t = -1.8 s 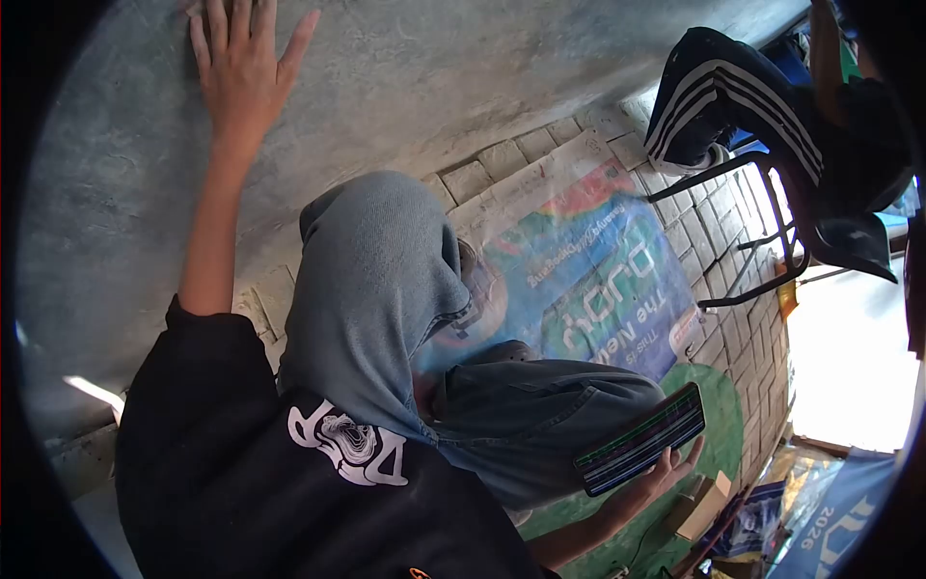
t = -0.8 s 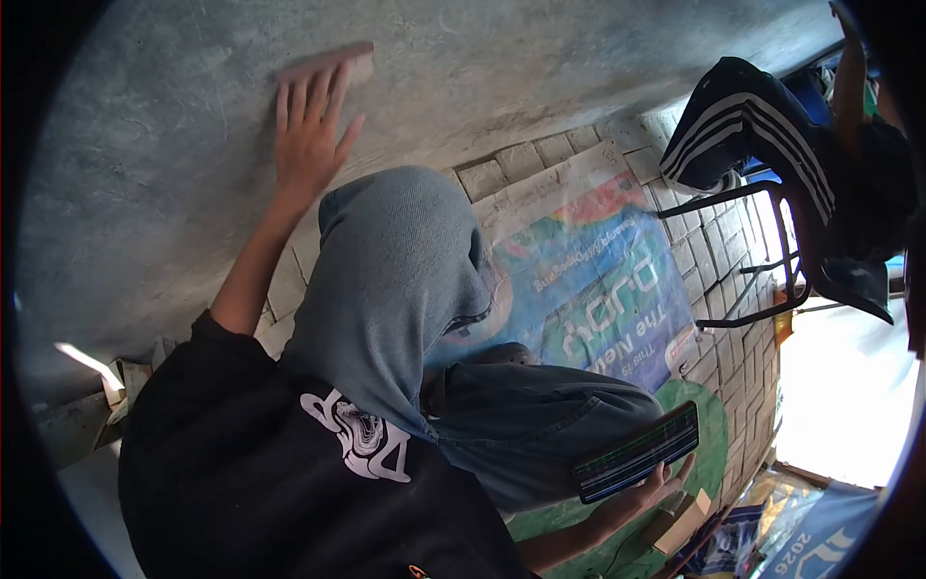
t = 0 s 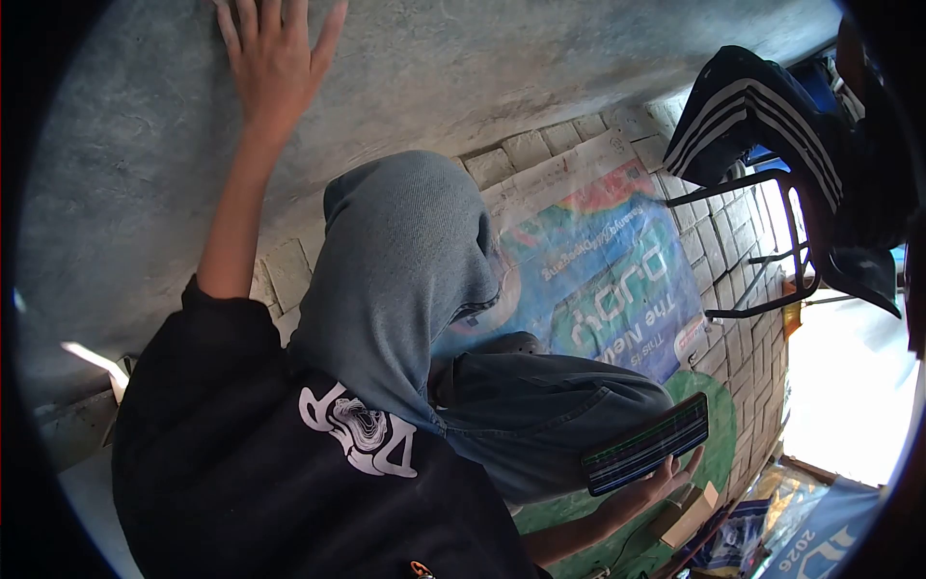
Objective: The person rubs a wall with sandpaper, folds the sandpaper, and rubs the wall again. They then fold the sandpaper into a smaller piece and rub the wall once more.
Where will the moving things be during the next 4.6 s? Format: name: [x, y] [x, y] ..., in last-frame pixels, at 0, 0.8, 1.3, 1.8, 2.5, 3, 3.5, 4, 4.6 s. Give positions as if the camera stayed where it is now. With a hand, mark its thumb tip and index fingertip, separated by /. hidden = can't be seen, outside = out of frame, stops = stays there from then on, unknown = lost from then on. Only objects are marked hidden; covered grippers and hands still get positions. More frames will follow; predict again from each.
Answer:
brown sandpaper sheet: [304, 44] [287, 23] outside [260, 12] outside [193, 20] [283, 70] [264, 28] [272, 15]
left hand: [341, 5]/outside [342, 70]/[309, 18] [335, 5]/outside [322, 56]/[286, 3] [365, 0]/outside [309, 39]/outside [358, 118]/[305, 59] [345, 76]/[290, 25] [348, 63]/[303, 6]
right hand: [672, 457]/[701, 445] [673, 458]/[700, 447] [672, 456]/[702, 446] [676, 458]/[697, 443] [682, 453]/[701, 445] [685, 461]/[698, 442] [689, 474]/[700, 447] [685, 471]/[694, 446] [682, 472]/[694, 448]

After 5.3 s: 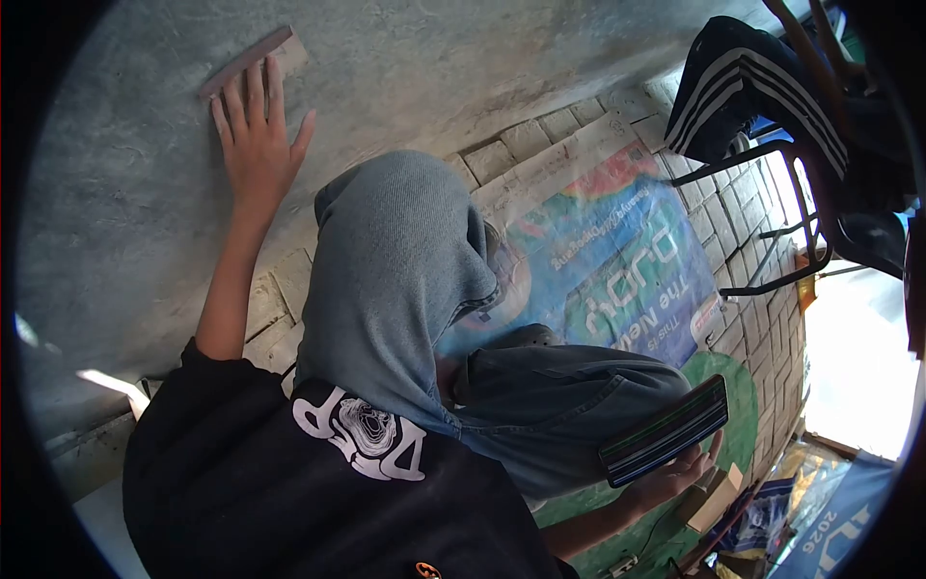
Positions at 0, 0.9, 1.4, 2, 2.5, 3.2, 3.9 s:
brown sandpaper sheet: [253, 65] [182, 17] [260, 3] [569, 40] [699, 130] [697, 138] [692, 142]
left hand: [314, 104]/[271, 56] [303, 26]/outside [268, 40]/outside [513, 55]/[540, 30] [702, 137]/[697, 106] [696, 136]/[694, 117] [711, 133]/[701, 124]
right hand: [709, 459]/[720, 430] [709, 461]/[720, 437] [550, 283]/[590, 216] [560, 113]/[576, 79] [687, 182]/[670, 142] [696, 191]/[683, 167] [684, 184]/[680, 163]

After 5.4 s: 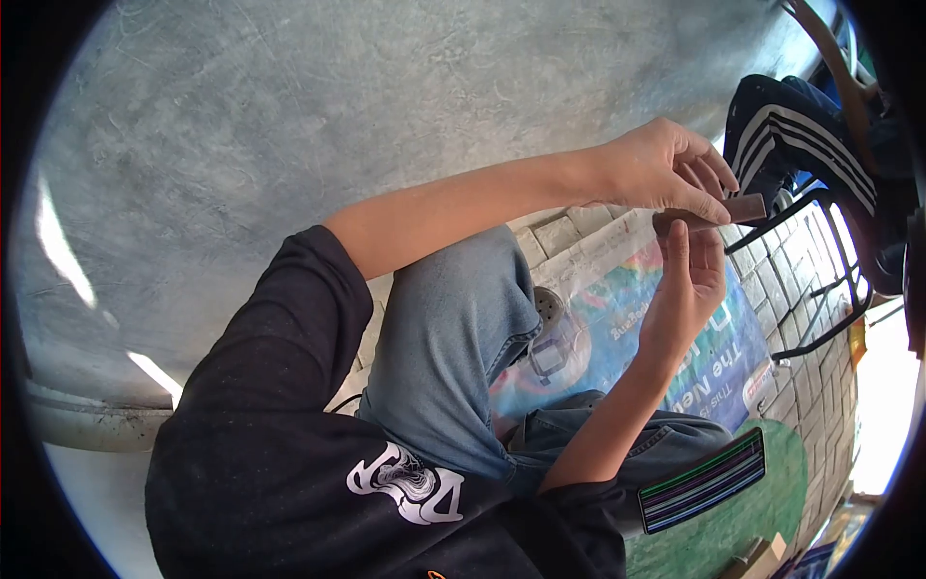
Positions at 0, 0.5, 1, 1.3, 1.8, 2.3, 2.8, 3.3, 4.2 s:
right hand: [679, 224]/[687, 211] [675, 227]/[680, 204] [682, 227]/[685, 205] [692, 228]/[689, 204] [689, 231]/[691, 212] [683, 227]/[691, 216] [684, 227]/[690, 220] [687, 229]/[694, 222] [706, 237]/[704, 218]

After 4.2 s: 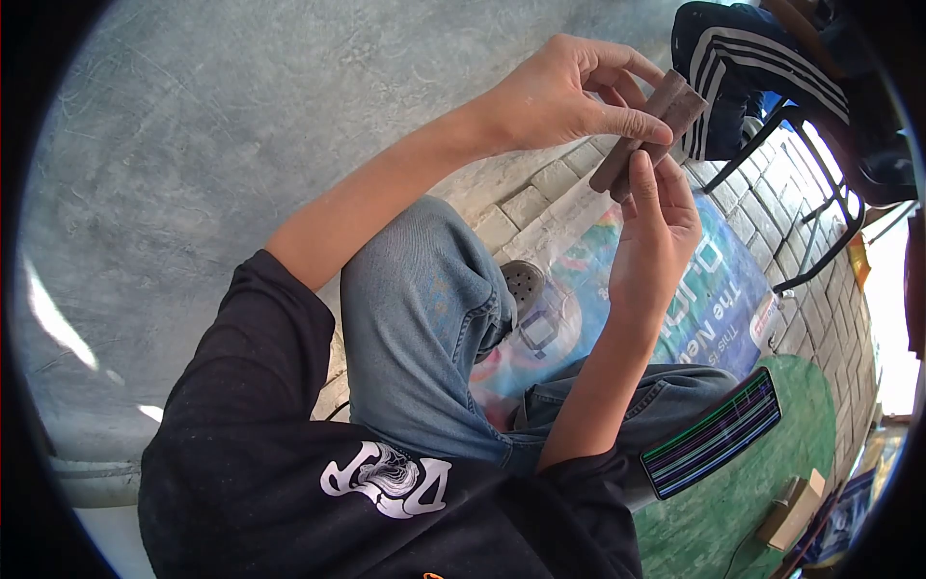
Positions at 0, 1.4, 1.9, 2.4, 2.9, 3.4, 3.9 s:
brown sandpaper sheet: [648, 135] [605, 116] [599, 118] [550, 127] [241, 71] [226, 110] [224, 129]
left hand: [655, 137]/[660, 90] [581, 96]/[598, 56] [544, 100]/[594, 86] [495, 145]/[551, 134] [239, 95]/[234, 76] [225, 128]/[234, 97] [257, 134]/[244, 108]
right hand: [640, 159]/[639, 141] [639, 158]/[608, 147] [646, 161]/[617, 147] [684, 162]/[598, 144] [499, 122]/[454, 136] [487, 501]/[474, 447] [771, 419]/[794, 399]

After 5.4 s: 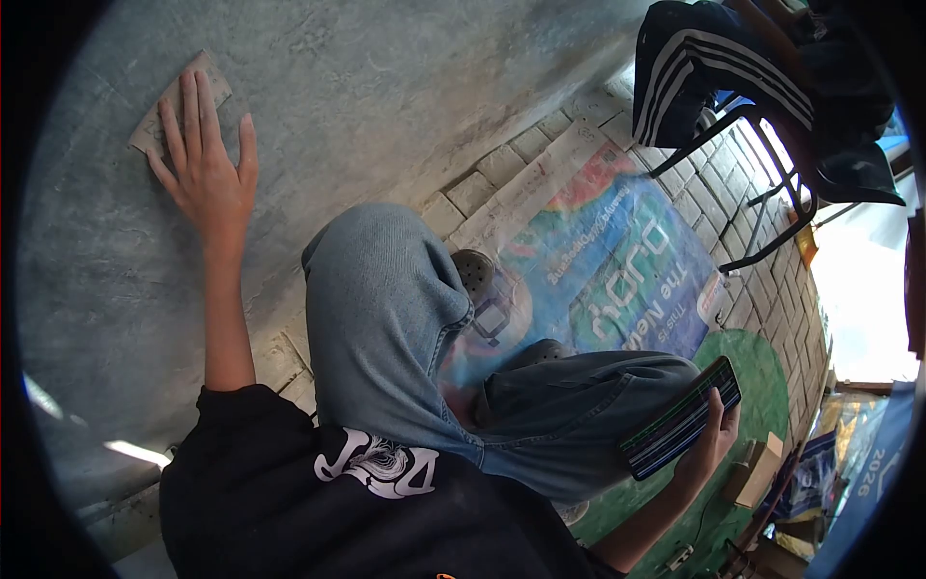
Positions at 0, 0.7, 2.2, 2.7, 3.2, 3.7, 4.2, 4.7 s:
brown sandpaper sheet: [181, 104] hidden hidden hidden hidden [173, 76] [177, 85] [182, 94]
right hand: [716, 392]/[724, 377] [717, 387]/[721, 376] [672, 464]/[732, 411] [659, 468]/[731, 410] stops

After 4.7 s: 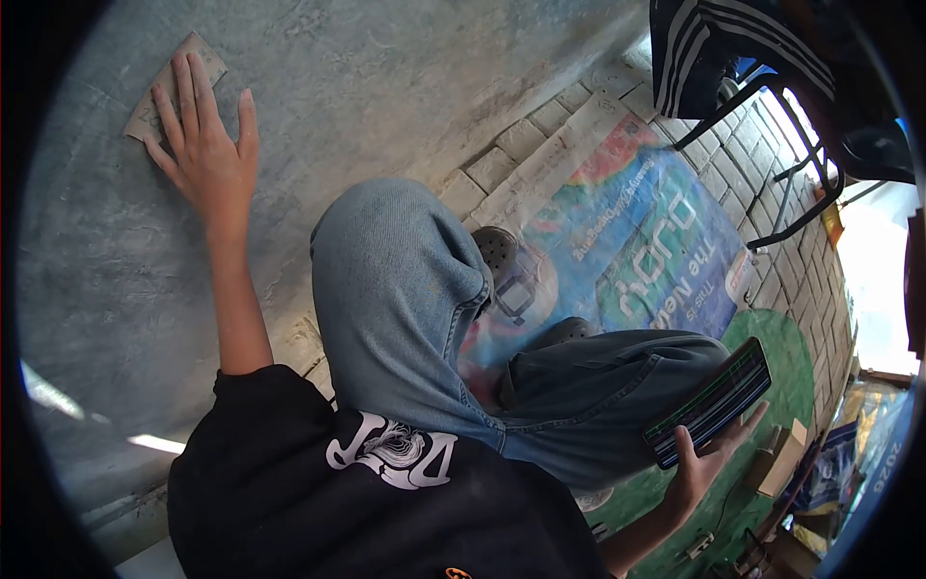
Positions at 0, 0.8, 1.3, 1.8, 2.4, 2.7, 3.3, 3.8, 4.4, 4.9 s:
brown sandpaper sheet: [175, 90] [176, 90] [176, 90] [185, 96] [194, 103] [167, 58] [139, 107] [166, 83] [128, 81] [191, 89]
right hand: [681, 424]/[762, 397] [686, 440]/[762, 395] [681, 445]/[766, 399] [730, 411]/[767, 388] [766, 456]/[801, 446] [521, 331]/[536, 301] [536, 313]/[546, 292] [526, 316]/[544, 289] [521, 317]/[547, 287] [531, 311]/[557, 288]

